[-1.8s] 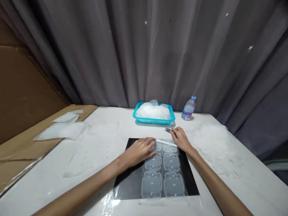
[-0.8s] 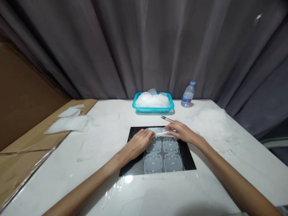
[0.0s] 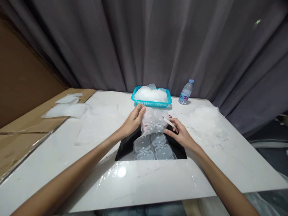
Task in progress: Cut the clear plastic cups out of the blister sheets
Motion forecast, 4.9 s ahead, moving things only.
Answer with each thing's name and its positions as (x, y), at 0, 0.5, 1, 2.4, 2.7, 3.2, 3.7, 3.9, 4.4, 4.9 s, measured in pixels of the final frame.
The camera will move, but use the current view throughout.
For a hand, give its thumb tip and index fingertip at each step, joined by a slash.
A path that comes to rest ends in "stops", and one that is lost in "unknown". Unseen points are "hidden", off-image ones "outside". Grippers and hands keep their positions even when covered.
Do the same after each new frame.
flat white cutting tool: (170, 123) (170, 117) (164, 145) (172, 133) (170, 133) (172, 135) (170, 140) (170, 143) (179, 106) (176, 128)
clear plastic blister sheet: (153, 132) (154, 136) (148, 143) (150, 144) stops
clear plastic cup: hidden hidden (154, 123) (154, 123) (154, 123) (154, 123) (154, 123) (154, 123) (160, 108) (148, 128)
left hand: (147, 108)/(145, 113) (143, 116)/(141, 122) (156, 140)/(155, 126) (161, 140)/(159, 125) (161, 140)/(159, 125) (161, 140)/(159, 125) (161, 140)/(158, 125) (161, 140)/(158, 125) (160, 141)/(155, 117) (157, 124)/(156, 127)
right hand: (166, 128)/(167, 123) (164, 118)/(167, 124) (160, 150)/(166, 147) (161, 134)/(161, 135) (161, 135)/(161, 136) (163, 135)/(162, 137) (161, 137)/(160, 138) (161, 137)/(158, 137) (170, 106)/(169, 110) (162, 125)/(156, 129)

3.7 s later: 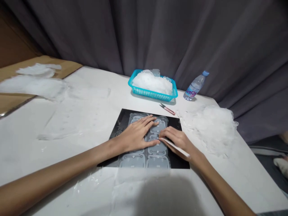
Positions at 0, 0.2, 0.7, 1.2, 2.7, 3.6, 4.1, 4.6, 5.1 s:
flat white cutting tool: (175, 147) (174, 150) (191, 103) (188, 135) (178, 127) (187, 125) (187, 123) (186, 121) (176, 126)
clear plastic cup: (160, 125) (160, 125) (169, 102) (151, 134) (154, 129) (161, 123) (163, 122) (160, 120) (156, 70)
left hand: (160, 142)/(158, 122) (160, 142)/(158, 122) (160, 143)/(157, 112) (158, 122)/(156, 124) (161, 124)/(157, 124) (156, 106)/(167, 118) (146, 95)/(168, 117) (154, 106)/(162, 116) (159, 62)/(155, 60)
right hand: (162, 139)/(159, 139) (161, 138)/(157, 137) (177, 100)/(175, 105) (167, 126)/(157, 128) (164, 121)/(162, 123) (171, 118)/(169, 120) (171, 117)/(169, 119) (178, 111)/(172, 118) (173, 114)/(170, 121)

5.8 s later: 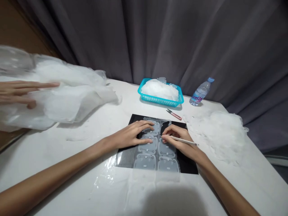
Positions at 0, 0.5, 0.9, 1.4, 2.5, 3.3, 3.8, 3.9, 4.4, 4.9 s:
flat white cutting tool: (181, 140) (169, 140) (167, 141) (167, 144) (182, 120) (153, 120) (163, 117) (172, 117) (175, 141) (175, 140)
clear plastic cup: (151, 128) (151, 128) (151, 128) (151, 128) (157, 114) (149, 130) (148, 128) (149, 127) (154, 130) (156, 130)
left hand: (151, 142)/(155, 130) (153, 143)/(155, 129) (152, 143)/(155, 130) (152, 143)/(155, 129) (153, 132)/(151, 132) (151, 124)/(150, 130) (149, 122)/(151, 128) (149, 118)/(153, 123) (143, 111)/(161, 120) (135, 107)/(163, 121)
right hand: (163, 135)/(164, 136) (154, 137)/(154, 139) (154, 137)/(153, 139) (154, 139)/(153, 140) (164, 112)/(162, 114) (149, 120)/(151, 124) (161, 111)/(162, 113) (167, 111)/(166, 113) (171, 130)/(171, 129) (173, 129)/(172, 127)

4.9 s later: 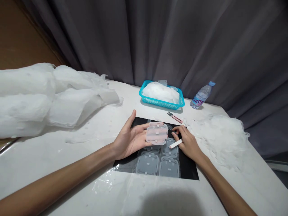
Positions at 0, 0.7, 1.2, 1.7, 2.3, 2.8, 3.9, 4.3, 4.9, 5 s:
flat white cutting tool: (176, 143) (176, 144) (176, 144) (176, 143) (175, 142) (173, 143) (193, 152) (190, 153) (190, 158) (189, 158)
clear plastic cup: (157, 133) (158, 134) (158, 134) (157, 136) (155, 132) (162, 82) hidden hidden hidden hidden
left hand: (137, 110)/(164, 124) (134, 110)/(164, 125) (133, 109)/(164, 125) (135, 111)/(164, 126) (150, 120)/(162, 126) (166, 78)/(163, 77) (170, 152)/(170, 135) (170, 152)/(170, 140) (171, 152)/(171, 139) (171, 152)/(171, 137)
right hand: (174, 133)/(173, 131) (174, 133)/(173, 131) (174, 133)/(173, 131) (174, 133)/(173, 132) (173, 133)/(172, 131) (172, 131)/(170, 131) (175, 146)/(175, 147) (174, 147)/(173, 150) (174, 149)/(171, 150) (173, 149)/(169, 147)

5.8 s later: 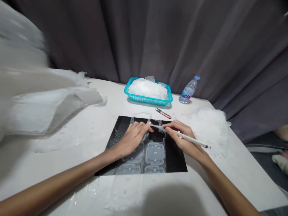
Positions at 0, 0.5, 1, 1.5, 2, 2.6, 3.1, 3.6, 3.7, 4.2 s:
flat white cutting tool: (189, 139) (178, 135) (162, 131) (174, 129) (169, 135) (169, 136) (168, 136) (165, 136) stops
clear plastic cup: (158, 127) (152, 137) (155, 137) (153, 135) (153, 132) (155, 131) (156, 130) (152, 74) (151, 75) (176, 90)
left hand: (151, 126)/(153, 132) (156, 129)/(154, 130) (156, 138)/(156, 142) (154, 125)/(155, 128) (141, 109)/(158, 119) (137, 105)/(159, 118) (141, 106)/(160, 118) (154, 72)/(152, 69) (154, 72)/(152, 69) (170, 88)/(175, 86)
right hand: (166, 128)/(162, 129) (168, 122)/(159, 125) (159, 124)/(159, 127) (167, 119)/(165, 123) (165, 125)/(164, 128) (166, 126)/(164, 126) stops

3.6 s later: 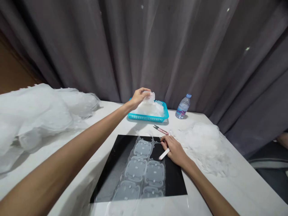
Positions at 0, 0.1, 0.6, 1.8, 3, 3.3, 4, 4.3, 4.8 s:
flat white cutting tool: (165, 154) (165, 153) (165, 154) (165, 155) (165, 146) (171, 139) (170, 140) (168, 144) (163, 148)
clear plastic cup: (149, 98) (148, 98) (162, 119) (154, 127) (142, 139) (140, 140) (141, 139) (139, 139) (131, 106)
left hand: (151, 94)/(150, 92) (152, 94)/(150, 91) (163, 111)/(167, 108) (159, 121)/(163, 122) (145, 135)/(148, 134) (141, 136)/(145, 137) (142, 136)/(145, 137) (140, 136)/(143, 136) (131, 100)/(131, 101)
right hand: (163, 142)/(161, 143) (162, 142)/(161, 143) (163, 142)/(161, 143) (163, 143)/(161, 144) (179, 184)/(162, 171) (174, 146)/(172, 139) (173, 141)/(171, 139) (169, 139)/(168, 139) (163, 142)/(162, 141)

